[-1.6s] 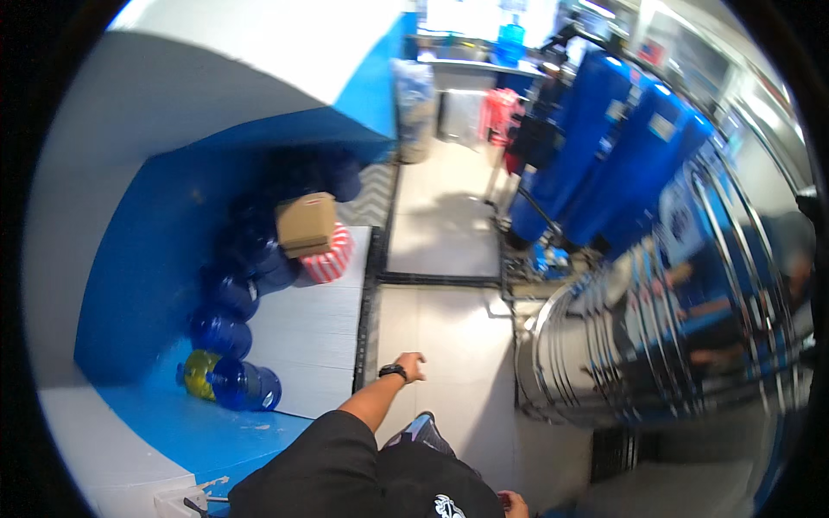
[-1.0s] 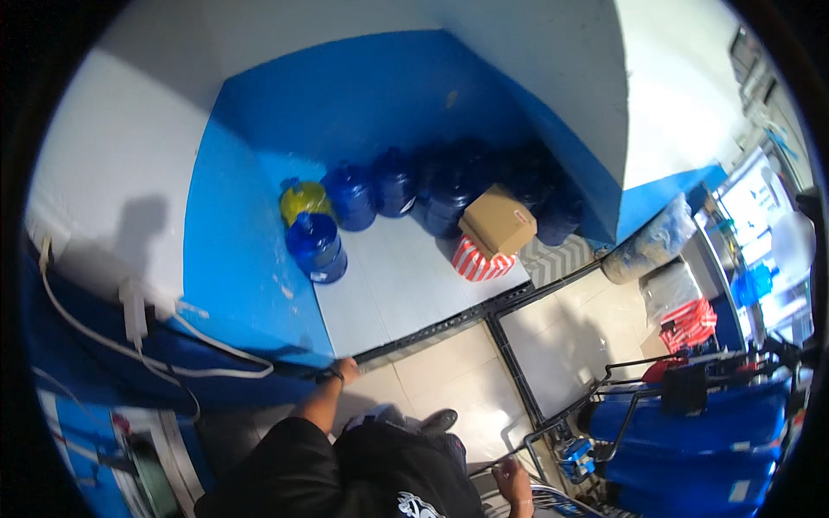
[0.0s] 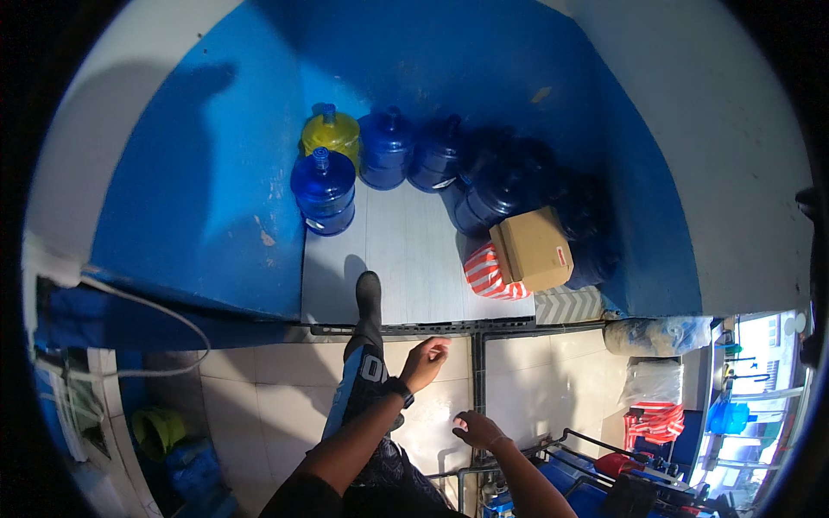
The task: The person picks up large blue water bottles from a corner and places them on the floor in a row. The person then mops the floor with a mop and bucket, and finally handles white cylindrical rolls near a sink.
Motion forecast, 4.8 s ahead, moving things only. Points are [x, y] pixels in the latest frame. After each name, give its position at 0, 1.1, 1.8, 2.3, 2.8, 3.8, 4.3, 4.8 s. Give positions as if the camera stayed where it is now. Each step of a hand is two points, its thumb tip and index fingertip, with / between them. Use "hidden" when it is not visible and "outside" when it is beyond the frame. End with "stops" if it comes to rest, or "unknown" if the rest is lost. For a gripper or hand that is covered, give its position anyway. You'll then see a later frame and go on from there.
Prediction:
large blue water bottle: [385, 149] [382, 134] [407, 190] [421, 250] [409, 237] [391, 232] [356, 254] [342, 341]
large blue water bottle: [496, 198] [496, 198] [496, 198] [491, 194] [474, 183] [457, 237] [474, 322] [498, 445]
large blue water bottle: [438, 155] [438, 155] [438, 155] [438, 155] [438, 155] [431, 172] [436, 235] [459, 349]
left hand: [446, 353]/[448, 344] [415, 243]/[404, 238] [415, 223]/[405, 196] [439, 244]/[426, 232] [427, 230]/[410, 223] [408, 231]/[393, 222] [380, 271]/[358, 257] [357, 341]/[343, 321]
right hand: [453, 431]/[456, 421] [390, 123]/[394, 106] [418, 217]/[414, 200] [511, 176]/[528, 171] [521, 169]/[534, 166] [447, 175]/[459, 174] [480, 274]/[494, 275] [491, 402]/[502, 402]

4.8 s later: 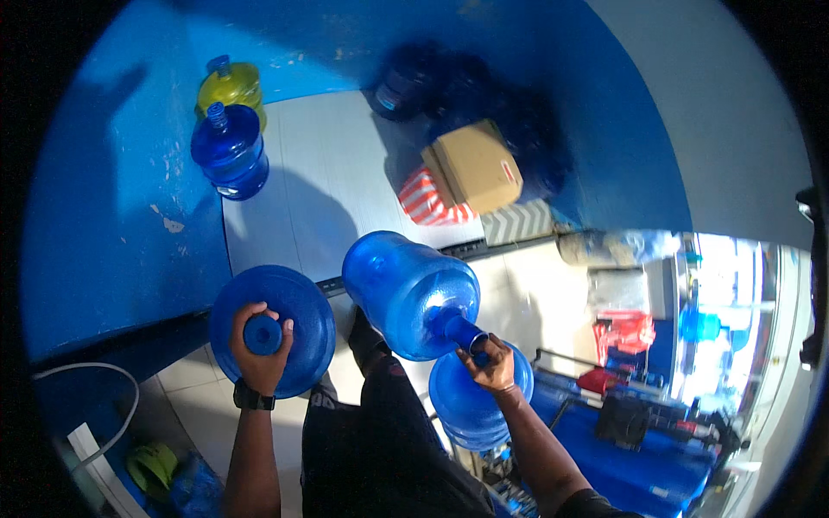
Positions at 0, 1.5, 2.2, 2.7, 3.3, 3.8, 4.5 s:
large blue water bottle: [272, 330] [488, 278] [543, 267] [545, 267] [563, 264] stops
large blue water bottle: [479, 395] [575, 407] [588, 322] [574, 297] [577, 300] [552, 304] [535, 270]
large blue water bottle: [411, 295] [599, 334] [594, 284] [575, 262] stops
left hand: [289, 324]/[266, 307] [496, 291]/[498, 264] [546, 284]/[549, 268] [547, 281]/[549, 269] [567, 275]/[570, 262] [527, 298]/[513, 284] [522, 333]/[515, 320]
right hand: [462, 352]/[474, 349] [598, 354]/[598, 361] [601, 290]/[599, 295] [584, 265]/[583, 268] [572, 313]/[580, 314] [551, 316]/[557, 315] [541, 291]/[546, 278]

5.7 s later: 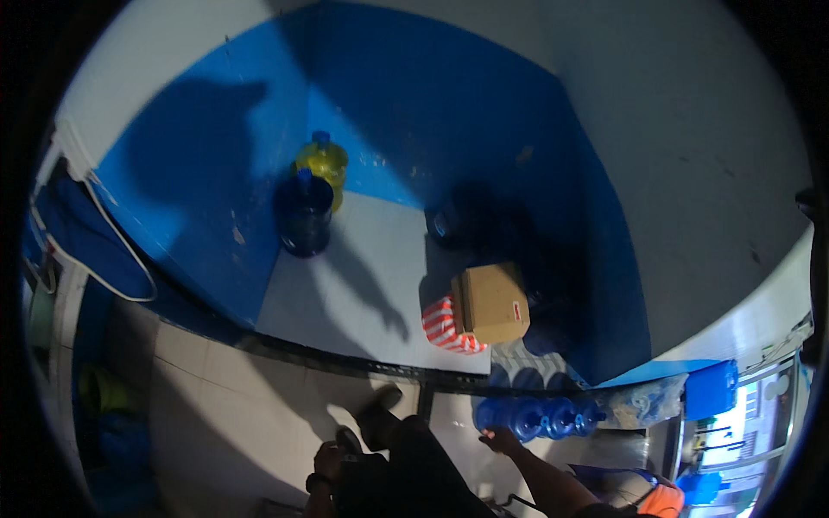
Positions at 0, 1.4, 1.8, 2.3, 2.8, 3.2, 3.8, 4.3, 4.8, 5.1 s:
large blue water bottle: [456, 218] [464, 196] [443, 193] [418, 215] [404, 211] [405, 212] [401, 219] [402, 211] [374, 208] [364, 224]
large blue water bottle: hidden [496, 231] [496, 231] [501, 254] [501, 226] [480, 208] [487, 258] [471, 254] [446, 243] [448, 244]
left hand: [344, 449]/[338, 442] [407, 259]/[403, 251] [418, 247]/[415, 220] [413, 253]/[414, 237] [402, 245]/[399, 227] [407, 245]/[400, 224] [404, 251]/[393, 230] [406, 234]/[389, 219] [377, 223]/[361, 211] [371, 237]/[353, 225]
right hand: [475, 439]/[481, 432] [477, 193]/[493, 190] [425, 238]/[433, 227] [526, 251]/[543, 256] [514, 240]/[530, 238] [524, 223]/[535, 225] [532, 210]/[538, 209] [526, 220]/[533, 222] [511, 216]/[522, 219] [511, 200]/[525, 204]

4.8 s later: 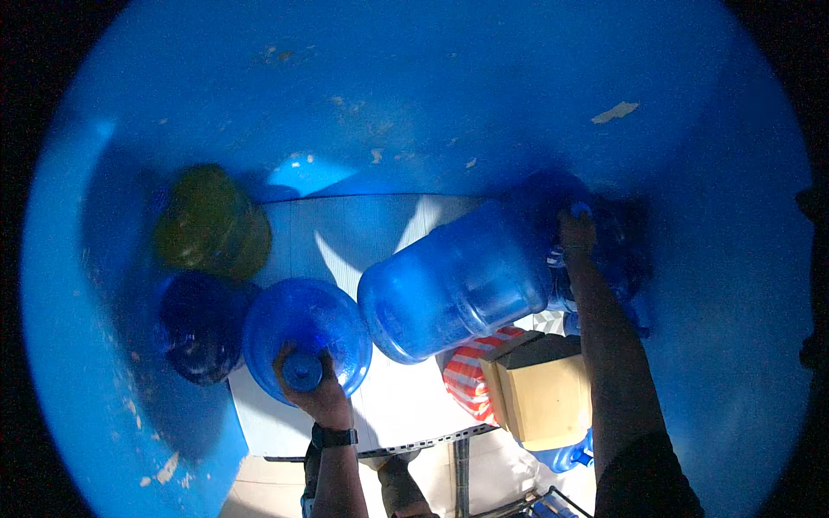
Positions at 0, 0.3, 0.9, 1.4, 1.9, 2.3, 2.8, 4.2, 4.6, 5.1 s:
large blue water bottle: [307, 342] [305, 403] outside outside outside [447, 515] [457, 495] stops
large blue water bottle: [456, 280] [464, 311] [453, 484] outside outside outside outside outside [388, 509] [391, 517]
large blue water bottle: [544, 207] [567, 217] [510, 329] outside [498, 516] [520, 477] [523, 463] stops
left hand: [326, 352]/[286, 343] [328, 408]/[287, 406] outside outside outside outside [443, 510]/[455, 493] outside outside/[373, 499] outside
right hand: [560, 212]/[575, 211] [579, 217]/[598, 213] [553, 413]/[569, 398] outside outside [525, 500]/[531, 492] outside/[527, 515] outside outside outside

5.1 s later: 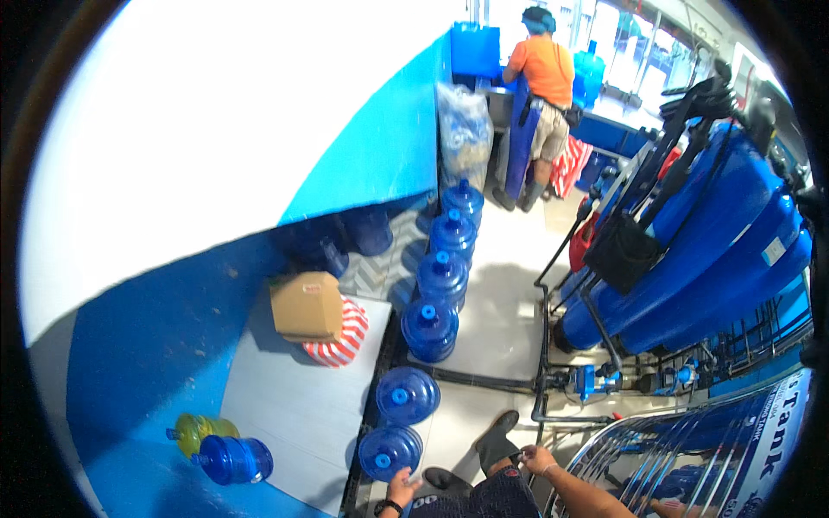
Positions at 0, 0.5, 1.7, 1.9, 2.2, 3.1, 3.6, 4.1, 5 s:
left hand: [422, 482]/[408, 469] [369, 502]/[362, 497] [435, 390]/[426, 378] [457, 329]/[450, 320] [488, 235]/[486, 228] [495, 200]/[496, 200] [554, 173]/[556, 175] [574, 179]/[577, 183] [603, 176]/[603, 179]
right hand: [518, 459]/[520, 453] [545, 455]/[549, 446] [580, 439]/[581, 438] [585, 436]/[586, 438] [583, 402]/[582, 405] [529, 336]/[532, 346] [539, 247]/[528, 259] [592, 145]/[591, 161] [638, 165]/[642, 177]

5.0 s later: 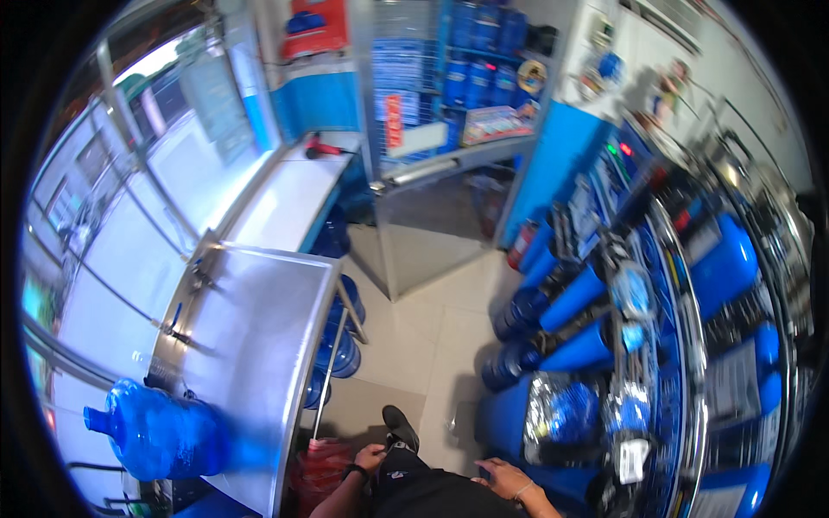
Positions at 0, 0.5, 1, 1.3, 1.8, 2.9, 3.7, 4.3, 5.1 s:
left hand: [385, 454]/[384, 447] [398, 346]/[398, 339] [370, 361]/[370, 363] [383, 337]/[386, 344] [365, 308]/[368, 316] [359, 401]/[356, 402] [422, 369]/[429, 374] [437, 353]/[446, 359] [469, 352]/[471, 358]
right hand: [472, 482]/[477, 461] [450, 385]/[459, 367] [416, 237]/[413, 239] [404, 198]/[403, 202] [389, 160]/[384, 169] [454, 274]/[456, 273] [365, 257]/[364, 257] [346, 281]/[345, 282] [397, 248]/[395, 248]

